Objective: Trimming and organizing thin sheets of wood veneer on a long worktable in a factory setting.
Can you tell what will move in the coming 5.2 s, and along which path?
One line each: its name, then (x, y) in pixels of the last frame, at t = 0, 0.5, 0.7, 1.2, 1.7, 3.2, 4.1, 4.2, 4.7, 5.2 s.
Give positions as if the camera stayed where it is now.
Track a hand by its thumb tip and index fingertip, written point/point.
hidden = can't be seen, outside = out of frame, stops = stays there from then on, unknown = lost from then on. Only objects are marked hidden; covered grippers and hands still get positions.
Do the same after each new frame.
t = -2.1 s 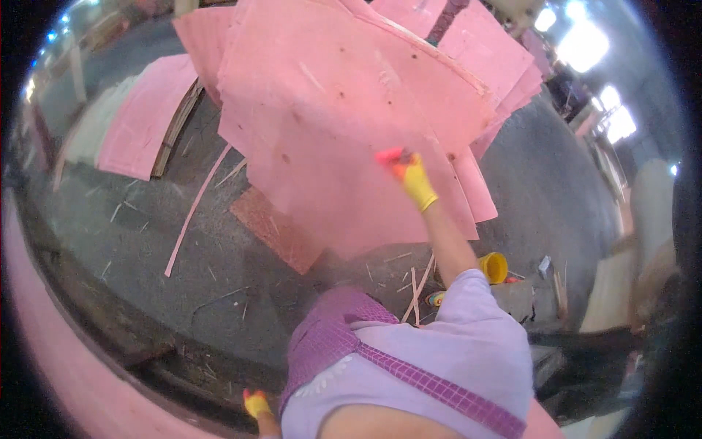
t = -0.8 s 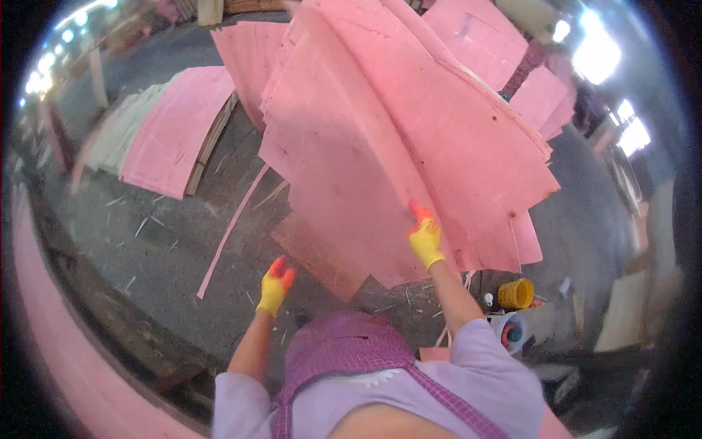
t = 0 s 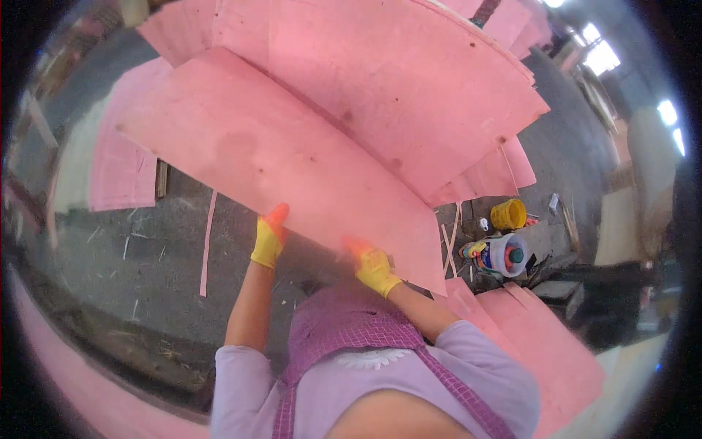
long pink veneer sheet: (291, 165) (285, 187) (283, 189) (267, 186) (266, 183) outside outside stops
bundle of short pink veneer pieces: (537, 346) (537, 346) (537, 346) (537, 346) (537, 346) (537, 346) (537, 346) (537, 346) (505, 393) (490, 398)
small metal knife: (367, 260) (383, 268) (395, 266) (423, 245) (419, 241) outside outside outside outside outside
left hand: (284, 207)/(284, 199) (292, 233)/(290, 227) (302, 242)/(298, 236) (327, 229)/(321, 223) (325, 232)/(329, 223) outside outside outside outside outside
right hand: (359, 259)/(347, 239) (379, 269)/(364, 255) (394, 270)/(377, 255) (423, 253)/(414, 228) (426, 242)/(407, 232) (358, 435)/outside outside outside outside outside

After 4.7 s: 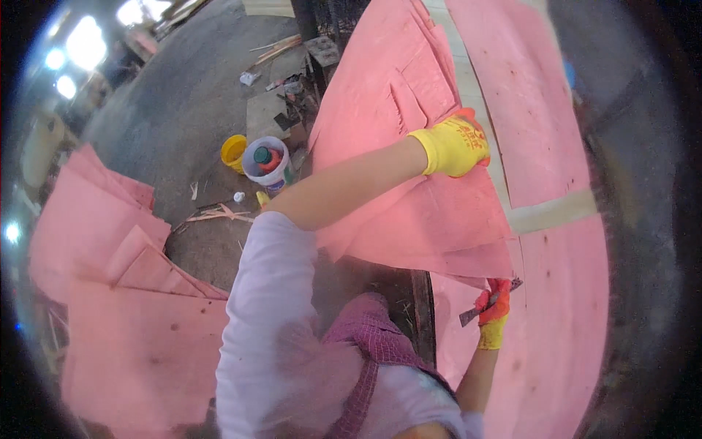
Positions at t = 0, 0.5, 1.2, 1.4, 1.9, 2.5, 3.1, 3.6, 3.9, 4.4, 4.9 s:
bundle of short pink veneer pieces: (406, 165) (418, 190) (401, 183) (426, 195) (427, 175) (441, 147) (434, 139) (420, 122) stops
small metal knife: (489, 302) (474, 309) (487, 298) (491, 294) (488, 281) (528, 184) (508, 237) (456, 355) (418, 379) (364, 405) (325, 388)
left hand: (457, 162)/(469, 166) (459, 167)/(475, 165) (466, 171)/(478, 173) (481, 163)/(490, 165) (479, 147)/(488, 148) (477, 63)/(480, 61) (466, 68)/(476, 69) (506, 164)/(520, 144) (453, 271)/(473, 257) (452, 273)/(458, 267) outside
right hand: (507, 285)/(496, 274) (476, 301)/(471, 295) (465, 301)/(468, 284) (484, 293)/(486, 276) (476, 270)/(482, 261) (517, 172)/(519, 177) (526, 227)/(520, 212) (464, 350)/(462, 344) (436, 369)/(436, 362) (374, 405)/(374, 400) (335, 399)/(337, 395)

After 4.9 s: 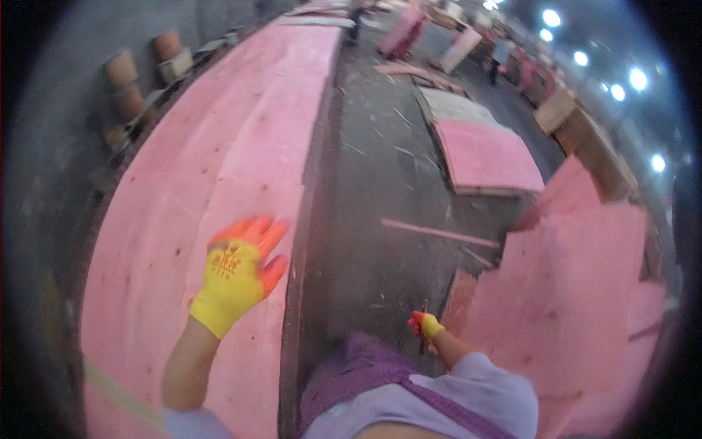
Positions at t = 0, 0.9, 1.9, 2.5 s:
small metal knife: (422, 327) hidden (417, 296) hidden
left hand: (278, 259)/(282, 225) (543, 187)/(548, 178) (513, 324)/(518, 303) outside
right hand: (413, 312)/(410, 315) (448, 288)/(447, 290) (409, 302)/(411, 304) (340, 353)/(347, 354)

